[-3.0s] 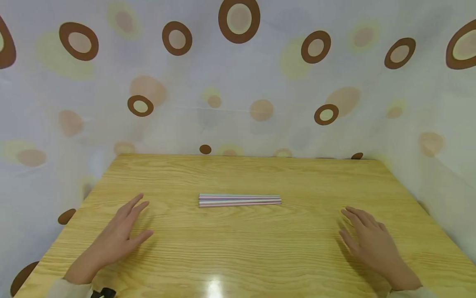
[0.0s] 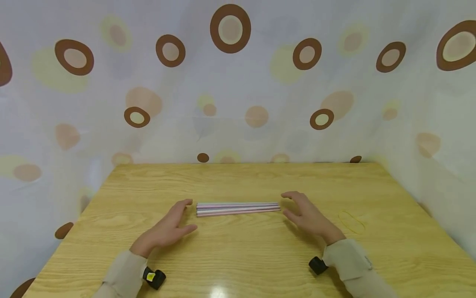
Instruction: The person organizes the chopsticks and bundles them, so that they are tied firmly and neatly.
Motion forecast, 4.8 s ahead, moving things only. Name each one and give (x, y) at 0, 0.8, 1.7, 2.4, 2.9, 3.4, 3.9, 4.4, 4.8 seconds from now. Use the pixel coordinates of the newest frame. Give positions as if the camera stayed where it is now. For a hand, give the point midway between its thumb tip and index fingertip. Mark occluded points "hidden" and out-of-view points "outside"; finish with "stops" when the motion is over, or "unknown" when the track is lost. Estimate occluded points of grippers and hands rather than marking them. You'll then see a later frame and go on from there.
bundle of pastel chopsticks: (238, 209) (239, 209) (237, 209) (237, 210) (238, 208) (238, 207) (239, 205) (239, 202) (241, 199)
left hand: (202, 209) (211, 208) (214, 209) (215, 211) (215, 210) (214, 211) (215, 208) (221, 209) (228, 209)
right hand: (286, 200) (278, 205) (274, 204) (275, 206) (275, 208) (276, 207) (274, 206) (270, 205) (276, 186)

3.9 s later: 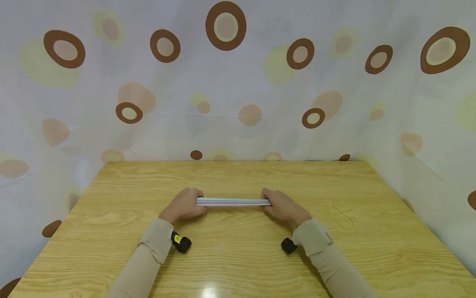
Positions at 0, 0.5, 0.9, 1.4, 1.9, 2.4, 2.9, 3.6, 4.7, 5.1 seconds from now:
bundle of pastel chopsticks: (233, 202) (233, 199) (235, 196) (236, 196) (238, 198) (239, 197) (239, 195) (241, 195) (243, 201) (244, 202)
yellow rubber band: (341, 218) (341, 218) (341, 218) (341, 218) (341, 218) (341, 218) (341, 218) (341, 218) (338, 211) (337, 209)
left hand: (209, 205) (214, 206) (222, 206) (225, 206) (224, 210) (227, 207) (225, 205) (224, 206) (227, 210) (227, 211)
right hand: (267, 203) (263, 201) (269, 183) (267, 184) (266, 184) (270, 181) (270, 180) (297, 168) (336, 200) (337, 205)

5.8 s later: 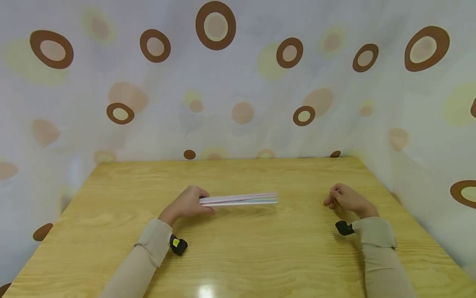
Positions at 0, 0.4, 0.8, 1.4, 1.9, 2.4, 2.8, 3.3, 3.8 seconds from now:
yellow rubber band: (327, 203) (321, 197) (318, 192) (307, 184) (297, 183) (284, 184) (276, 188) (266, 194) (264, 194)
right hand: (332, 192) (324, 186) (319, 184) (306, 184) (295, 180) (286, 180) (278, 184) (270, 192) (268, 192)

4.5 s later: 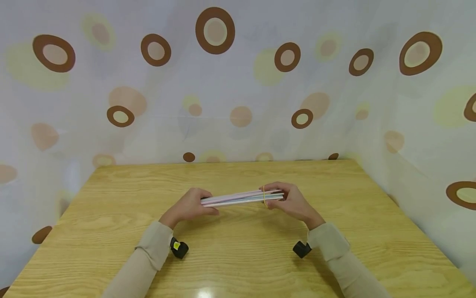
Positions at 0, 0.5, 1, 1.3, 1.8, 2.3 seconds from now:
bundle of pastel chopsticks: (241, 198) (241, 197) (238, 191) (238, 187) stops
yellow rubber band: (264, 195) (265, 194) (261, 190) (262, 187) (256, 182) (248, 191)
right hand: (268, 193) (270, 192) (268, 187) (262, 195) (259, 195) (252, 200)

